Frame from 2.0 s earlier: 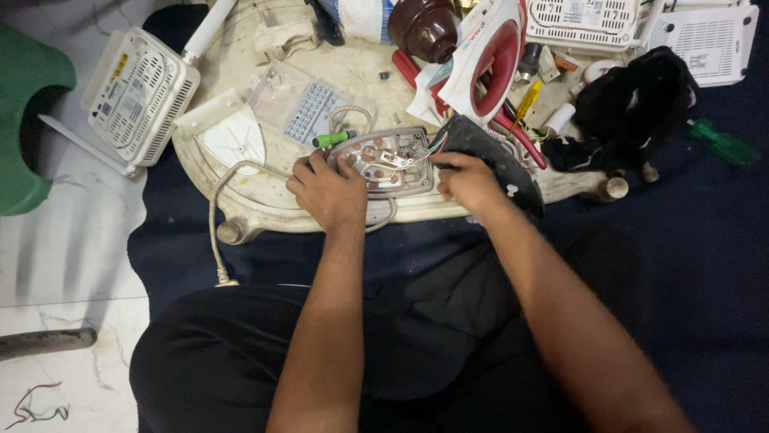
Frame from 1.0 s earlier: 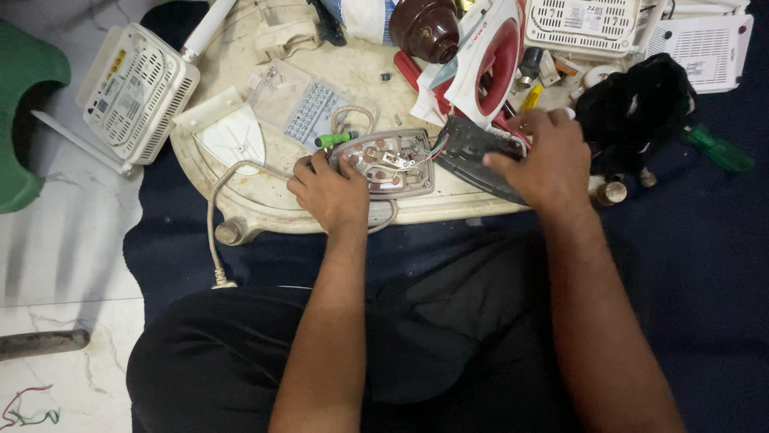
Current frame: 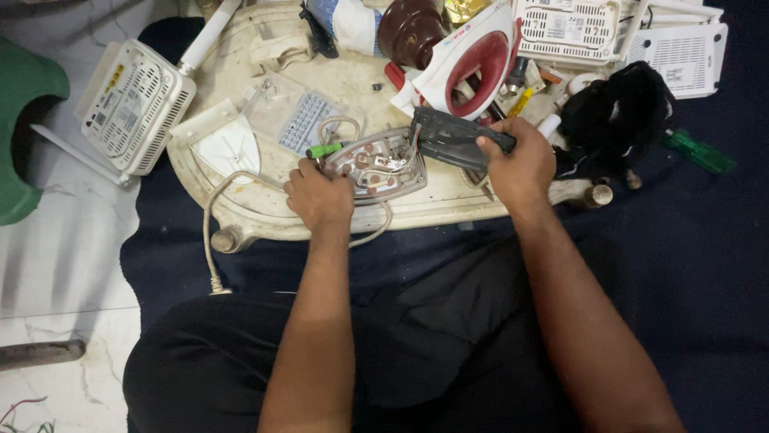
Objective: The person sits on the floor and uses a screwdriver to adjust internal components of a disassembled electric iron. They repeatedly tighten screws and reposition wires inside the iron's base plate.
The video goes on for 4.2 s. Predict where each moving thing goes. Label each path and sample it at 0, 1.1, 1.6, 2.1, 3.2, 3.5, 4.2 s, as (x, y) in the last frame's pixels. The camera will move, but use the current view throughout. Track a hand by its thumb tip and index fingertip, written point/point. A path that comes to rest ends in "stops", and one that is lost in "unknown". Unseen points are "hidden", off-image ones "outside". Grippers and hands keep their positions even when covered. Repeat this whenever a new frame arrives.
metal iron soleplate: (376, 168) (387, 147) (369, 151) (373, 192) (375, 200) (374, 199) (368, 196)
dark grey iron cover plate: (463, 142) (468, 151) (474, 154) (475, 163) (478, 175) (476, 172) (453, 180)
green-handled screwdriver: (324, 150) (395, 173) (333, 147) (314, 177) (383, 185) (381, 184) (432, 144)
left hand: (342, 175)/(315, 167) (375, 178)/(373, 167) (312, 165)/(316, 151) (324, 204)/(304, 197) (395, 217)/(372, 186) (391, 209)/(370, 181) (388, 155)/(403, 134)
right hand: (479, 142)/(494, 133) (478, 153)/(491, 141) (492, 143)/(505, 128) (508, 163)/(509, 141) (427, 159)/(417, 144) (419, 154)/(412, 143) (421, 149)/(427, 130)

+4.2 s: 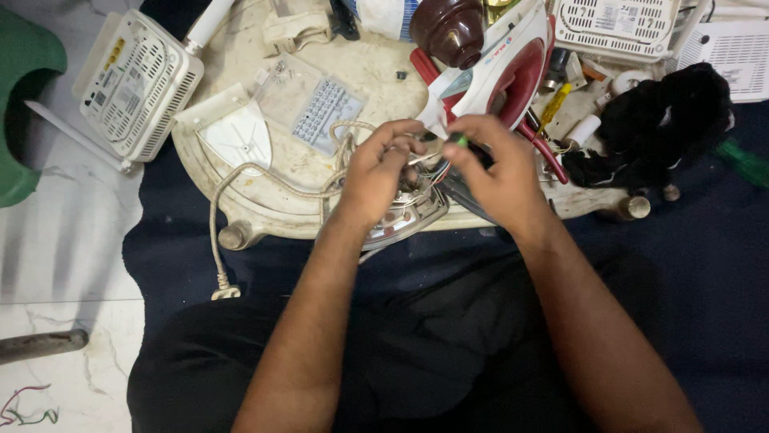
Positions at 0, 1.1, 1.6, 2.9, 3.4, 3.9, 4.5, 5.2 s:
dark grey iron cover plate: (478, 195) (478, 195) (478, 195) (478, 195) (478, 195) (478, 195) (493, 180) (495, 176)
green-handled screwdriver: (457, 142) (472, 145) (481, 131) (490, 129) (512, 123) (507, 129) (493, 151) (501, 141)
beige power cord with plug: (288, 186) (288, 186) (285, 188) (268, 189) (265, 191) (269, 192) (262, 204) (262, 204)
left hand: (405, 150)/(423, 126) (384, 184)/(391, 177) (370, 186)/(383, 171) (340, 179)/(342, 162) (314, 219)/(301, 210) (321, 190)/(320, 172) (320, 187)/(297, 149) (383, 238)/(351, 150)
right hand: (446, 148)/(454, 127) (450, 143)/(457, 133) (469, 128)/(474, 120) (489, 116)/(475, 127) (490, 114)/(499, 114) (485, 121)/(495, 127) (465, 169)/(481, 141) (475, 153)/(489, 138)

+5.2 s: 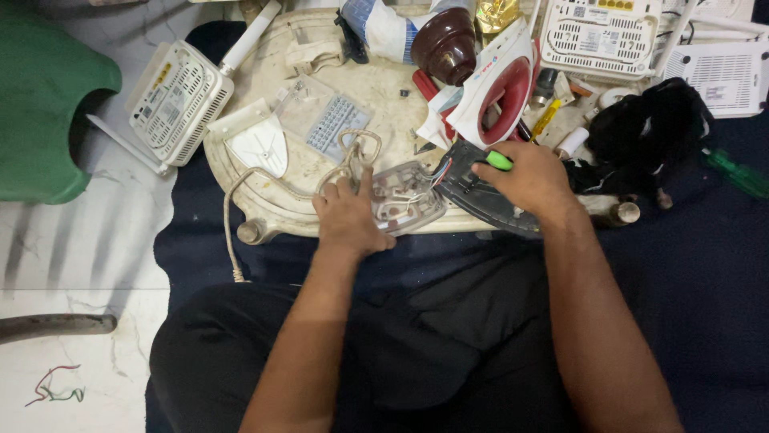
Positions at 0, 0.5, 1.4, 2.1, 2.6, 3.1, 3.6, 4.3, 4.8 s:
metal iron soleplate: (393, 201) (377, 161) (420, 133) (413, 146) (411, 165) (405, 170) (414, 181) stops
dark grey iron cover plate: (488, 188) (482, 160) (492, 133) (489, 127) (485, 137) (479, 143) (491, 165) stops
red and white iron handle body: (493, 89) (491, 69) (510, 55) (498, 53) (502, 47) (501, 50) (502, 50) (500, 56) (500, 56)
green-handled screwdriver: (499, 161) (534, 121) (483, 175) (500, 151) (498, 156) (495, 159) (527, 130) (514, 140) (512, 139)
left hand: (390, 247)/(365, 168) (371, 207)/(350, 132) (420, 174)/(375, 128) (416, 195)/(369, 129) (406, 213)/(369, 145) (408, 217)/(365, 152) (423, 201)/(381, 164) (426, 209)/(381, 176) (428, 208)/(382, 183)
right hand: (474, 171)/(488, 159) (501, 117)/(518, 108) (464, 180)/(476, 174) (482, 156)/(496, 144) (482, 163)/(491, 151) (473, 164)/(490, 164) (503, 127)/(518, 120) (489, 145)/(506, 136) (488, 137)/(503, 136)

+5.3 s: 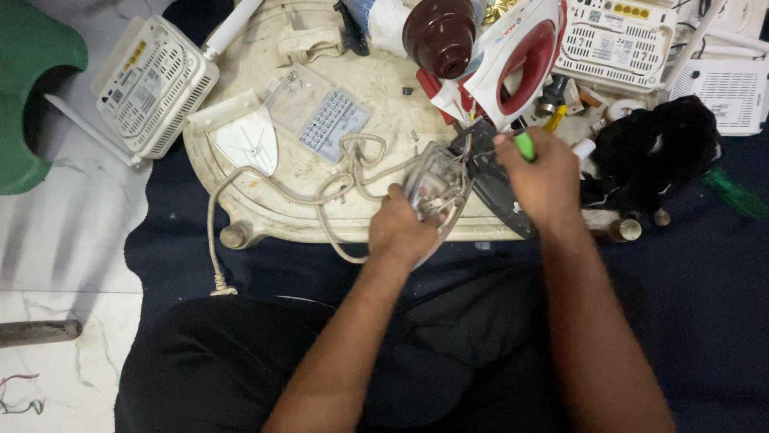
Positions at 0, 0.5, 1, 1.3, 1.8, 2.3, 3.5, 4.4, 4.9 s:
metal iron soleplate: (435, 195) (435, 186) (421, 155) (462, 114) (517, 81) (508, 80) (409, 153) (425, 148) (417, 150)
dark grey iron cover plate: (497, 176) (501, 179) (481, 168) (485, 196) (499, 200) (491, 205) (476, 216) (517, 157) (524, 159)
red and white iron handle body: (517, 60) (519, 63) (516, 60) (526, 50) (541, 23) (561, 19) (535, 48) stops
green-handled screwdriver: (524, 146) (518, 152) (472, 166) (514, 146) (564, 131) (551, 130) (465, 169) (526, 149) (541, 135)
beige power cord with plug: (316, 201) (316, 201) (316, 201) (329, 203) (335, 200) (344, 231) (373, 242) stops
left hand: (441, 218)/(400, 194) (428, 176)/(430, 169) (388, 143)/(410, 146) (387, 177)/(381, 149) (367, 185)/(365, 173) (371, 217)/(365, 211) (342, 127)/(378, 133) (379, 147)/(363, 129) (366, 144)/(377, 140)
right hand: (499, 142)/(507, 148) (498, 141)/(499, 132) (453, 161)/(454, 132) (480, 138)/(506, 112) (530, 116)/(564, 95) (522, 116)/(551, 94) (439, 177)/(439, 146) (522, 155)/(538, 135) (526, 139)/(546, 121)

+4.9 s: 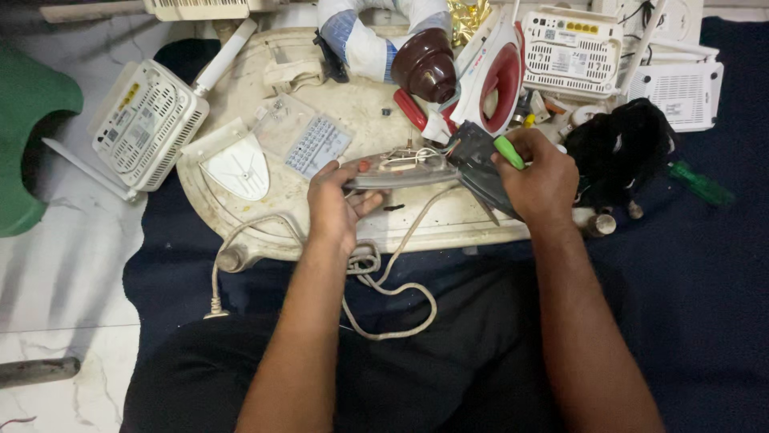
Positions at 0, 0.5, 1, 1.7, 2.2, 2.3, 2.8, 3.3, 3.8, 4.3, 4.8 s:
metal iron soleplate: (399, 171) (396, 176) (393, 184) (390, 181) stops
dark grey iron cover plate: (488, 171) (499, 179) (482, 195) stops
green-handled screwdriver: (508, 152) (500, 158) (533, 146) (474, 163) (421, 185) (434, 185) (418, 186) (425, 184) (414, 187) (416, 187) (408, 190)
thin metal screwdriver shaft: hidden hidden hidden hidden (359, 172) (375, 175) (382, 179) (393, 210) (359, 191) (358, 189) (360, 183)
left hand: (352, 168)/(361, 164) (346, 177)/(359, 178) (342, 178)/(357, 178) (363, 196)/(319, 189) (361, 168)/(359, 155) (364, 166)/(361, 155) (376, 173)/(373, 163) (397, 192)/(392, 190) (366, 173)/(361, 171) (367, 170)/(362, 167) (368, 167)/(361, 162)
right hand: (495, 156)/(511, 139) (483, 167)/(494, 145) (513, 153)/(537, 137) (447, 170)/(446, 174) (404, 185)/(397, 187) (428, 170)/(406, 180) (429, 171)/(406, 173) (429, 170)/(420, 170) (426, 174)/(409, 174) (423, 175)/(408, 169) (411, 182)/(399, 173)

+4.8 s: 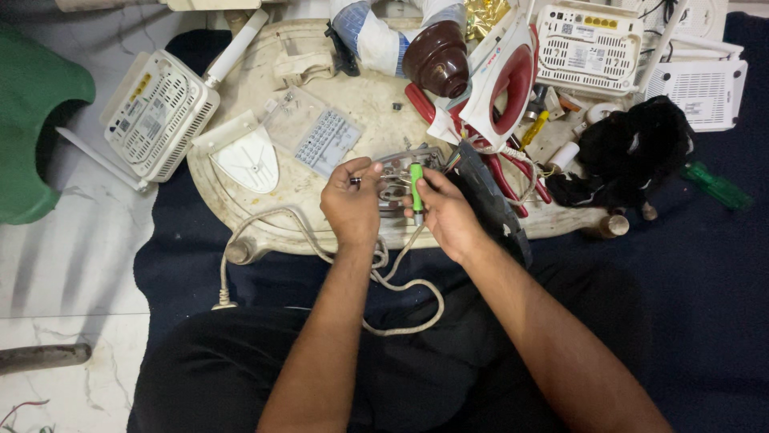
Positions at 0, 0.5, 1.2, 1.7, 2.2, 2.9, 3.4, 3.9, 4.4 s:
green-handled screwdriver: (417, 190) (442, 177) (428, 177) (424, 178) (430, 202) (429, 208) (422, 207) stops
thin metal screwdriver shaft: (368, 182) (365, 185) (382, 183) (375, 187) (379, 204) (393, 209) (391, 205) (392, 199) (396, 189)
left hand: (376, 165)/(369, 160) (373, 180)/(376, 172) (361, 195)/(374, 180) (363, 191)/(373, 183) (374, 207)/(383, 200) (389, 204)/(388, 203) (388, 202)/(390, 201) (389, 196)/(387, 194) (397, 195)/(393, 180)
right hand: (421, 181)/(408, 172) (444, 166)/(436, 152) (444, 173)/(435, 166) (438, 173)/(431, 171) (434, 193)/(431, 199) (422, 210)/(425, 210) (415, 212)/(415, 205) (410, 210)/(412, 195) (410, 206)/(416, 193)

